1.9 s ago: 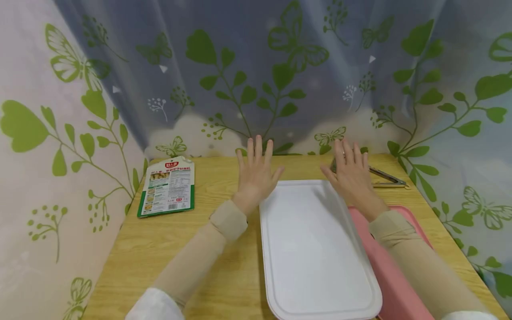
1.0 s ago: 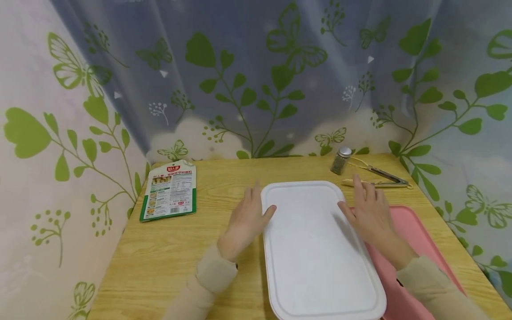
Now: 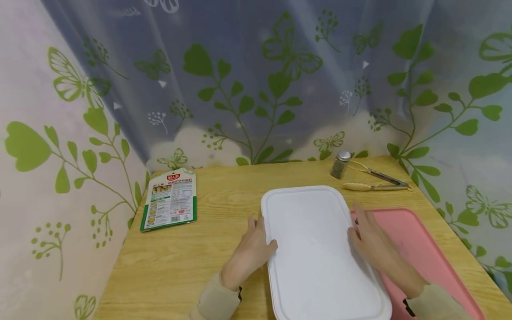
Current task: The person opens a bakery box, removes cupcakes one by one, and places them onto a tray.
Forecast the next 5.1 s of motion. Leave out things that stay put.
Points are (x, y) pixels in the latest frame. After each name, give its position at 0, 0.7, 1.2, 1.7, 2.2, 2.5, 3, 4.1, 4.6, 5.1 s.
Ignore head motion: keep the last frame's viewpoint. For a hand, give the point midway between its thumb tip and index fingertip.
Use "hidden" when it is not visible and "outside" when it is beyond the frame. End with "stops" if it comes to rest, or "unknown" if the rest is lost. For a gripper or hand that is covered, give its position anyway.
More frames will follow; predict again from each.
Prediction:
white rectangular box lid: (319, 252) (318, 251) (317, 247) (302, 239) (278, 230) (262, 227) (242, 227) (211, 238) (208, 245) (206, 249)
left hand: (269, 224) (270, 229) (268, 224) (251, 215) (229, 207) (216, 206) (197, 205) (174, 220) (173, 227) (174, 231)
right hand: (348, 211) (346, 222) (347, 219) (333, 212) (310, 203) (297, 202) (276, 206) (245, 227) (241, 238) (237, 243)

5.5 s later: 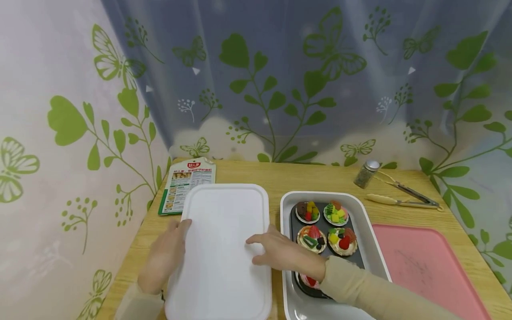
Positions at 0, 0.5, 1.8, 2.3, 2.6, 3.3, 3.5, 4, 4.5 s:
white rectangular box lid: (222, 251) (218, 263) (217, 278) (220, 274) stops
left hand: (191, 226) (186, 239) (186, 255) (196, 233) (230, 205) (284, 208) (287, 211) stops
right hand: (250, 248) (245, 262) (245, 280) (254, 250) (290, 209) (331, 201) (329, 204) (326, 207) (326, 208)

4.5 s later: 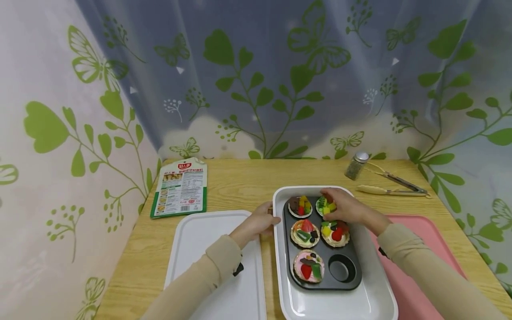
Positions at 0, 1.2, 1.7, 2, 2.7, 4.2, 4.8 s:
cupcake with green and yellow fruit: (326, 206) (343, 183) (376, 179) (388, 192) (388, 212) (384, 219) (384, 219)
right hand: (318, 202) (335, 181) (363, 176) (373, 189) (375, 208) (380, 185) (347, 180)

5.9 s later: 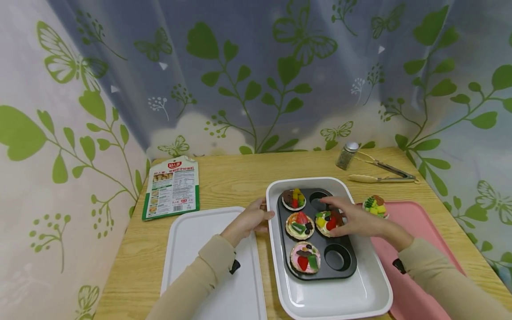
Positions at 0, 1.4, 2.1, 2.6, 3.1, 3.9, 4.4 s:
cream cupcake with red and yellow fruit: (329, 222) (328, 223) (328, 224) (330, 219) (340, 202) (376, 181) (397, 181)
right hand: (320, 214) (318, 220) (318, 221) (318, 216) (326, 199) (360, 178) (380, 176)

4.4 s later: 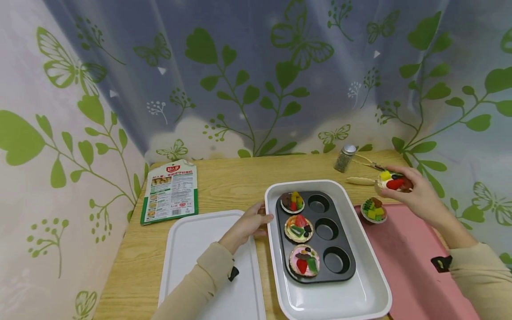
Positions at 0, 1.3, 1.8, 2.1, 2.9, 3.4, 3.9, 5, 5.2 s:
cream cupcake with red and yellow fruit: (394, 183) (408, 210) stops
right hand: (378, 178) (393, 203) (393, 203) (393, 203) (378, 150) (330, 147) (300, 171) (285, 198) (285, 199)

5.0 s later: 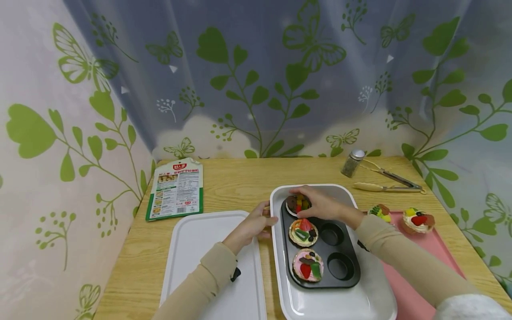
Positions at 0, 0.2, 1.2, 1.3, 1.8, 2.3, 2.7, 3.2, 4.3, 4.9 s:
chocolate cupcake with fruit topping: (298, 205) (299, 205) (298, 206) (298, 206) (299, 204) (300, 199) (308, 186) (342, 173) (404, 219) (401, 240)
right hand: (291, 200) (291, 201) (292, 203) (292, 204) (293, 204) (292, 198) (299, 186) (331, 171) (388, 213) (386, 232)

